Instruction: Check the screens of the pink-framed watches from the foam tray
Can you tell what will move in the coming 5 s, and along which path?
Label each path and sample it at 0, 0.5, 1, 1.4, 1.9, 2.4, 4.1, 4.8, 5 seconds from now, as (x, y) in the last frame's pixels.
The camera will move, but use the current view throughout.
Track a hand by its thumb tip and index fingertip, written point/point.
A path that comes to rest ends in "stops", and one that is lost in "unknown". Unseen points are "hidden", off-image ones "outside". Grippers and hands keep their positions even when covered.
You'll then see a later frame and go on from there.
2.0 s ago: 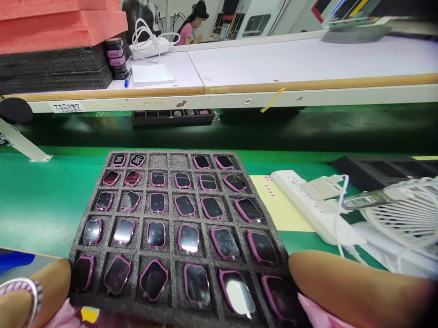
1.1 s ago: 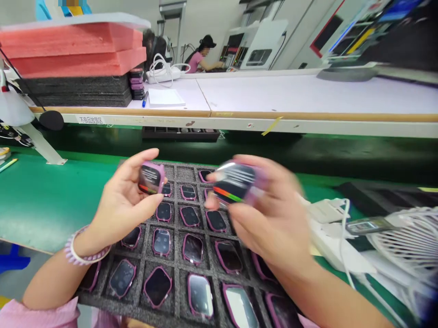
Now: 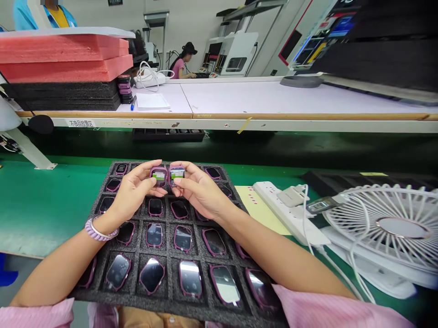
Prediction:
pink-framed smartwatch: (159, 176) (159, 113) (151, 95) (146, 92) (149, 106) (150, 114) (34, 85) (158, 169) (158, 171)
pink-framed smartwatch: (177, 175) (186, 114) (190, 86) (189, 85) (186, 103) (187, 113) hidden (175, 166) (175, 171)
left hand: (160, 179)/(162, 162) (154, 123)/(161, 96) (165, 119)/(152, 75) (166, 118)/(150, 73) (164, 126)/(154, 86) (170, 120)/(155, 99) (61, 93)/(54, 72) (158, 175)/(160, 162) (159, 177)/(159, 160)
right hand: (172, 182)/(172, 167) (187, 98)/(175, 107) (188, 89)/(176, 82) (178, 115)/(173, 81) (181, 126)/(172, 93) (179, 127)/(173, 101) (277, 116)/(243, 110) (172, 174)/(167, 162) (173, 174)/(170, 161)

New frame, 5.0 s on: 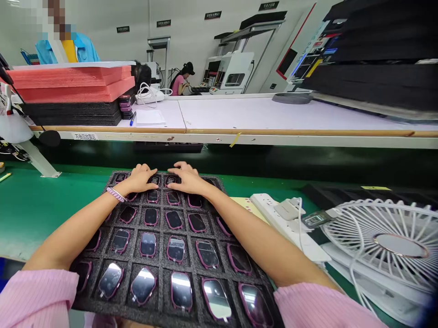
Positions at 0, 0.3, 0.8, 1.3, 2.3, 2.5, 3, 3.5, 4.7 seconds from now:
pink-framed smartwatch: (188, 184) (188, 183) (178, 168) (145, 181) stops
pink-framed smartwatch: (207, 185) (206, 184) (203, 176) (152, 184) stops
left hand: (157, 186)/(157, 170) (187, 183)/(184, 181) (182, 166)/(180, 164) (153, 182)/(152, 178) (152, 186)/(152, 174) (152, 187)/(152, 173) (152, 187)/(152, 174) (152, 186)/(152, 173) (154, 185)/(154, 176)
right hand: (170, 184)/(167, 171) (201, 173)/(209, 176) (200, 177)/(199, 176) (156, 181)/(154, 175) (163, 187)/(157, 175) (163, 188)/(157, 176) stops

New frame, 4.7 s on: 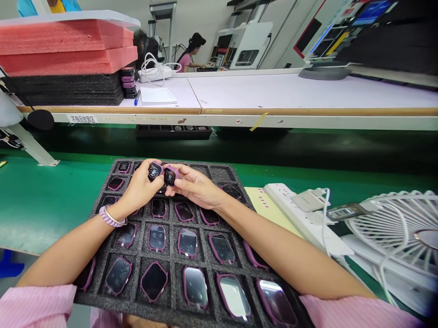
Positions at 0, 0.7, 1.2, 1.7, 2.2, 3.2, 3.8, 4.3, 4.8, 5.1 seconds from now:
pink-framed smartwatch: (170, 175) (177, 171) (179, 170) (174, 173) (175, 172) (173, 175) (173, 177) (173, 176) (173, 177) (172, 180)
right hand: (174, 181)/(164, 168) (177, 176)/(173, 161) (177, 174)/(174, 163) (176, 178)/(170, 161) (178, 177)/(171, 163) (177, 179)/(169, 167) (177, 182)/(167, 169) (178, 182)/(168, 169) (178, 183)/(168, 170) (178, 185)/(166, 174)

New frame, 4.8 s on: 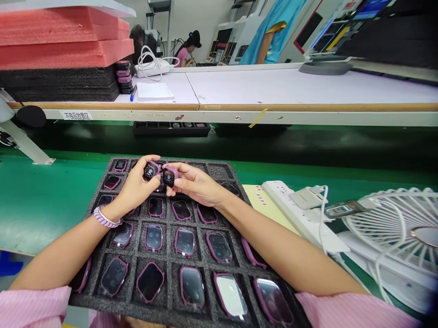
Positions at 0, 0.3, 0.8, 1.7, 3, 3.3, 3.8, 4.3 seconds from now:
pink-framed smartwatch: (151, 170) (152, 172) (149, 170) (158, 171) (159, 172) stops
pink-framed smartwatch: (169, 176) (168, 179) (169, 177) (178, 170) stops
right hand: (174, 182)/(164, 168) (174, 184)/(162, 172) (174, 182)/(163, 169) (176, 176)/(172, 161) (176, 180)/(171, 163) (175, 170)/(173, 164) (174, 175)/(173, 165) (174, 175)/(171, 164)

